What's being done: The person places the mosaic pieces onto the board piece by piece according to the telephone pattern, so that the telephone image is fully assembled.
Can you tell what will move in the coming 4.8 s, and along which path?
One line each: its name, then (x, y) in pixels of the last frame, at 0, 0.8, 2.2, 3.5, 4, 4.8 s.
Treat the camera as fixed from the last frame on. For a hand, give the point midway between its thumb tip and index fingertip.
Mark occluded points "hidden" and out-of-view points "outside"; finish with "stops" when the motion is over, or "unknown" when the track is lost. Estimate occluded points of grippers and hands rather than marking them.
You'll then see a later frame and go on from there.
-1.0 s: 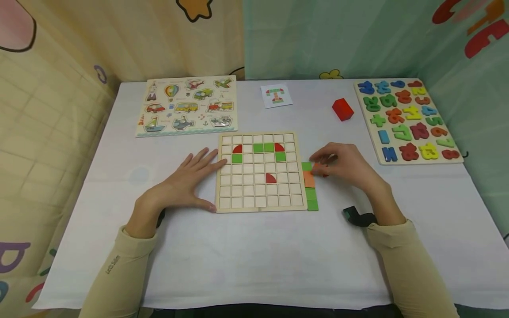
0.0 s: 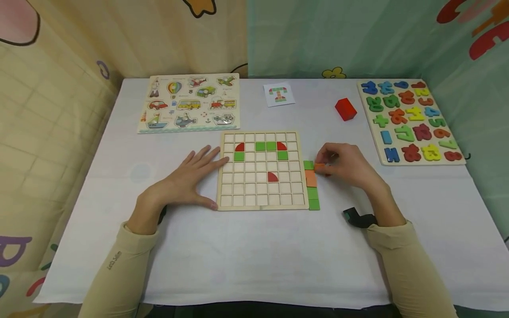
orange square tile: (320, 167) (266, 170) (262, 177) stops
green square tile: (309, 165) hidden hidden (296, 150) (259, 141) (250, 146)
right hand: (316, 165) (265, 167) (300, 160) (296, 147) (258, 137) (248, 146)

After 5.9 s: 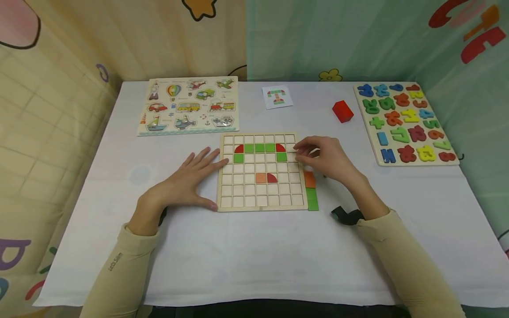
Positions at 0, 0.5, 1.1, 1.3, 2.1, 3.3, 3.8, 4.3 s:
orange square tile: (310, 182) (310, 182) (310, 182) (309, 180) (307, 169) (259, 167) stops
right hand: (295, 154) (308, 168) (311, 179) (310, 180) (308, 167) (255, 165) (256, 168) (281, 165)

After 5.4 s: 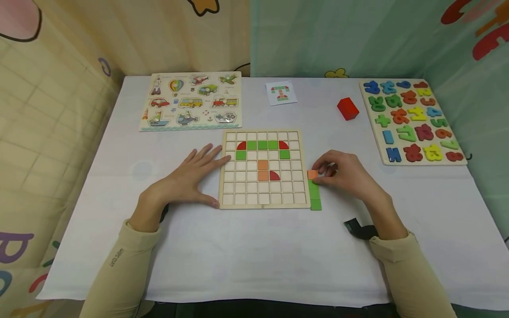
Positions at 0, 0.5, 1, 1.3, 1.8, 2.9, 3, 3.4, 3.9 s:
orange square tile: (313, 174) (314, 172) (305, 160) (289, 149) (268, 150) (261, 155) stops
right hand: (314, 176) (314, 173) (306, 157) (290, 145) (268, 147) (262, 156) (264, 156) (286, 154) (317, 160)

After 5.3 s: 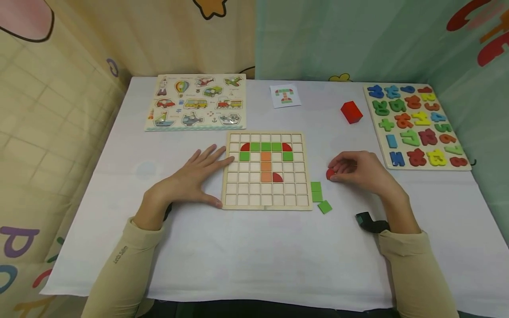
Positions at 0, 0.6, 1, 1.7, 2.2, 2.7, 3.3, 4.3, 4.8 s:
red quarter-circle tile: (330, 173) (328, 170) (311, 163) (261, 161) (257, 174) stops
right hand: (330, 174) (327, 171) (311, 161) (261, 158) (254, 171) (252, 179) (267, 172) (273, 175) (304, 179)

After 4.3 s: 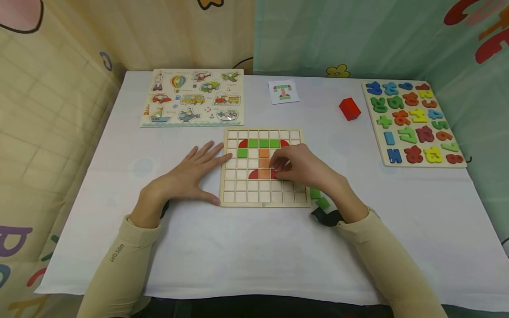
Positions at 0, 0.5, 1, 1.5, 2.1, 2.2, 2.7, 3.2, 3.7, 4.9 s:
green square tile: (314, 185) (314, 185) (314, 184) (316, 184) (307, 175) (298, 175) (255, 182) (251, 185) stops
right hand: (271, 172) (302, 177) (314, 184) (315, 186) (307, 174) (298, 173) (252, 181) (248, 185) (248, 188) (313, 184)

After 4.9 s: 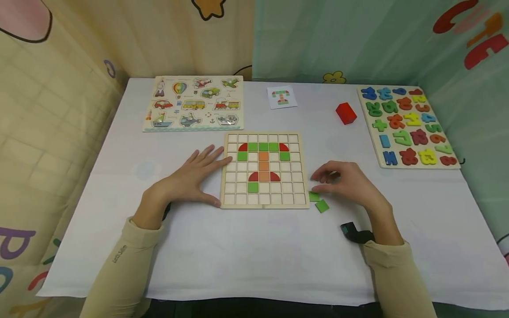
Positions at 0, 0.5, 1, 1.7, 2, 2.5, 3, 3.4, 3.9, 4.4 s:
green square tile: (314, 196) (313, 196) (314, 196) (282, 183) (266, 184) stops
right hand: (312, 185) (313, 195) (314, 197) (283, 180) (267, 183) (264, 188) (261, 190) (267, 190) (302, 194) (313, 204)

